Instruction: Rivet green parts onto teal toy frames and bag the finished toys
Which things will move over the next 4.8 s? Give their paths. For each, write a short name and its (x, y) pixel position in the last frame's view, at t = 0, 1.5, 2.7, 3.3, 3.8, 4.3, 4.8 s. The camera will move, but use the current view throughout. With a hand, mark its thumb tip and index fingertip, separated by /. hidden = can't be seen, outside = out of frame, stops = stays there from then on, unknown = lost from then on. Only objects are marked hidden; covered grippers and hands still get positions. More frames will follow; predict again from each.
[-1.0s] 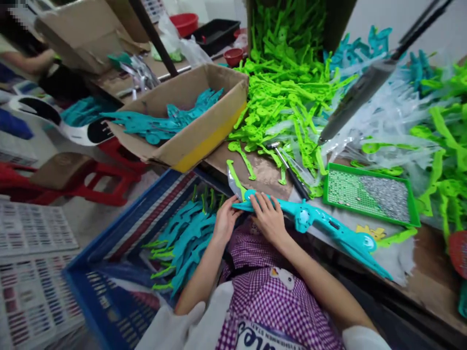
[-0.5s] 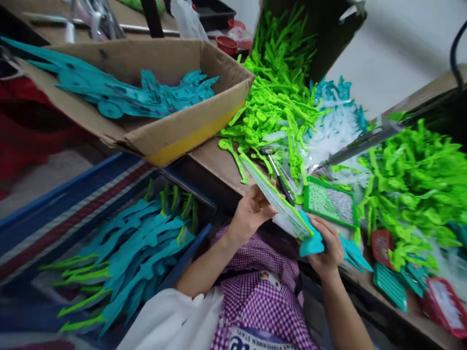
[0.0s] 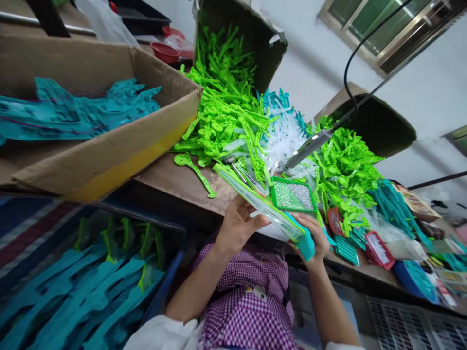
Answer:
teal toy bow with green and clear limbs: (301, 236) (311, 245) (274, 212) (270, 211) (281, 210) (278, 209) (289, 210)
left hand: (269, 219)/(262, 198) (266, 230)/(256, 210) (217, 191)/(202, 174) (299, 243)/(305, 222) (297, 242)/(303, 222) (297, 243)/(304, 224) (302, 246)/(313, 227)
right hand: (288, 240)/(297, 219) (286, 246)/(294, 228) (258, 236)/(259, 215) (320, 227)/(314, 228) (318, 227)/(317, 227) (316, 222)/(317, 228) (327, 226)/(318, 221)

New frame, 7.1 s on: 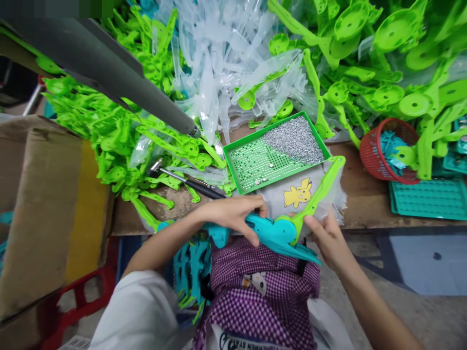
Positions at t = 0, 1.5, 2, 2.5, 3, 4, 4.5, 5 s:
teal toy bow with green and clear limbs: (223, 229) (227, 234) (211, 264) (188, 309) (195, 312) outside outside outside
left hand: (263, 245)/(264, 220) (278, 236)/(278, 234) unknown
right hand: (305, 215)/(308, 195) (303, 215)/(291, 207) (314, 251)/(283, 220) (322, 333)/(269, 259) (329, 331)/(271, 258) outside/(174, 307) outside/(188, 314) outside/(183, 341)

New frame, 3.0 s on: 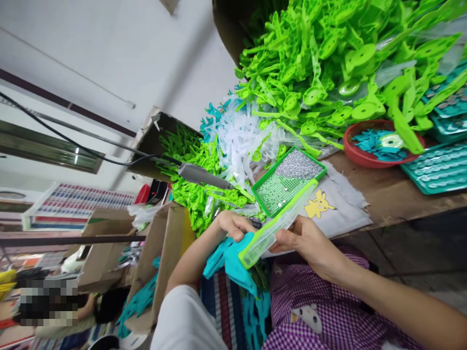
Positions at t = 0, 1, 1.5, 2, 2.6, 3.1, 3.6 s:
teal toy bow with green and clear limbs: (235, 255) (192, 287) (193, 289) (197, 288) (191, 297) (188, 302) (200, 287)
left hand: (239, 241)/(245, 249) (209, 260)/(222, 255) unknown
right hand: (274, 234)/(266, 228) (220, 277)/(227, 250) (223, 276)/(230, 248) (219, 281)/(228, 251) (220, 288)/(229, 253) (220, 287)/(225, 262) (223, 280)/(228, 250)

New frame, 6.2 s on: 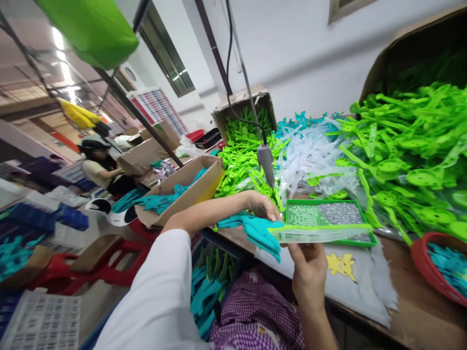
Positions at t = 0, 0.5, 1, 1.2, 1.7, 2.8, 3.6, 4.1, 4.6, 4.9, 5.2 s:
teal toy bow with green and clear limbs: (257, 228) (271, 241) (270, 235) (275, 236) (273, 237) (272, 249) (274, 246) (274, 244) stops
gray hanging electric screwdriver: (266, 164) (266, 164) (266, 164) (266, 164) (266, 164) (266, 164) (266, 164) (266, 164) (281, 166) (309, 170) (322, 174)
left hand: (270, 222)/(278, 239) (286, 237)/(293, 252) (279, 226)/(282, 242) (284, 227)/(280, 243) (283, 229)/(280, 245) (322, 269)/(321, 269) (330, 269)/(324, 271) unknown
right hand: (288, 243)/(296, 232) (312, 258)/(312, 244) (308, 252)/(307, 243) (311, 252)/(308, 244) (307, 255)/(305, 247) (326, 275)/(332, 287) (348, 237)/(351, 239) (286, 190)/(296, 179) (272, 178)/(287, 155) (297, 182)/(318, 163) (307, 185)/(329, 168)

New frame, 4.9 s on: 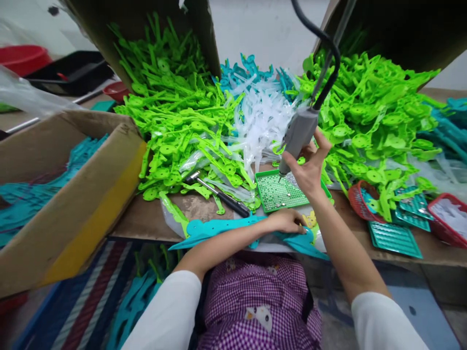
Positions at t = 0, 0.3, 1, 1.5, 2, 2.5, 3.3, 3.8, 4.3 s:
gray hanging electric screwdriver: (298, 139) (312, 144) (347, 167) (352, 168) (352, 170) (387, 168) (374, 218) (381, 221) (372, 219)
right hand: (283, 156)/(309, 129) (294, 158)/(320, 135) (333, 169)/(324, 168) (337, 169)/(326, 170) (335, 170)/(326, 170) (367, 177)/(349, 170) (348, 228)/(327, 216) (356, 233)/(328, 219) (341, 229)/(323, 219)

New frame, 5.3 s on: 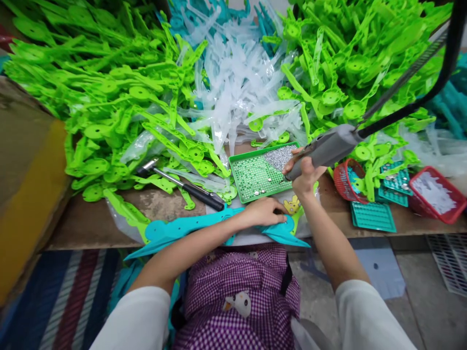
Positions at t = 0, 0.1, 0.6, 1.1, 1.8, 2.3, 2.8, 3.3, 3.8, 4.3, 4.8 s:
teal toy bow with green and clear limbs: (223, 216) (223, 215) (225, 216) (227, 222) (229, 231) (243, 245) (244, 250) (241, 251) (238, 248) (229, 227) (229, 226)
gray hanging electric screwdriver: (326, 150) (326, 151) (396, 165) (389, 249) (439, 247) (413, 221) (378, 218) (367, 213) (357, 159) (249, 83) (249, 83)
left hand: (285, 219)/(290, 215) (286, 219)/(290, 216) (286, 218)/(289, 214) (286, 219)/(290, 215) (286, 219)/(291, 212) (314, 241)/(313, 246) (315, 242)/(314, 251) (313, 243)/(312, 250) (296, 261)/(298, 252) (279, 245)/(287, 244) (281, 248)/(286, 241)
right hand: (306, 157)/(295, 154) (305, 158)/(295, 155) (375, 185)/(337, 164) (367, 273)/(330, 236) (392, 280)/(335, 235) (390, 264)/(345, 228) (358, 257)/(323, 227) (349, 256)/(319, 234) (330, 219)/(323, 209) (290, 245)/(287, 239) (293, 245)/(288, 239)

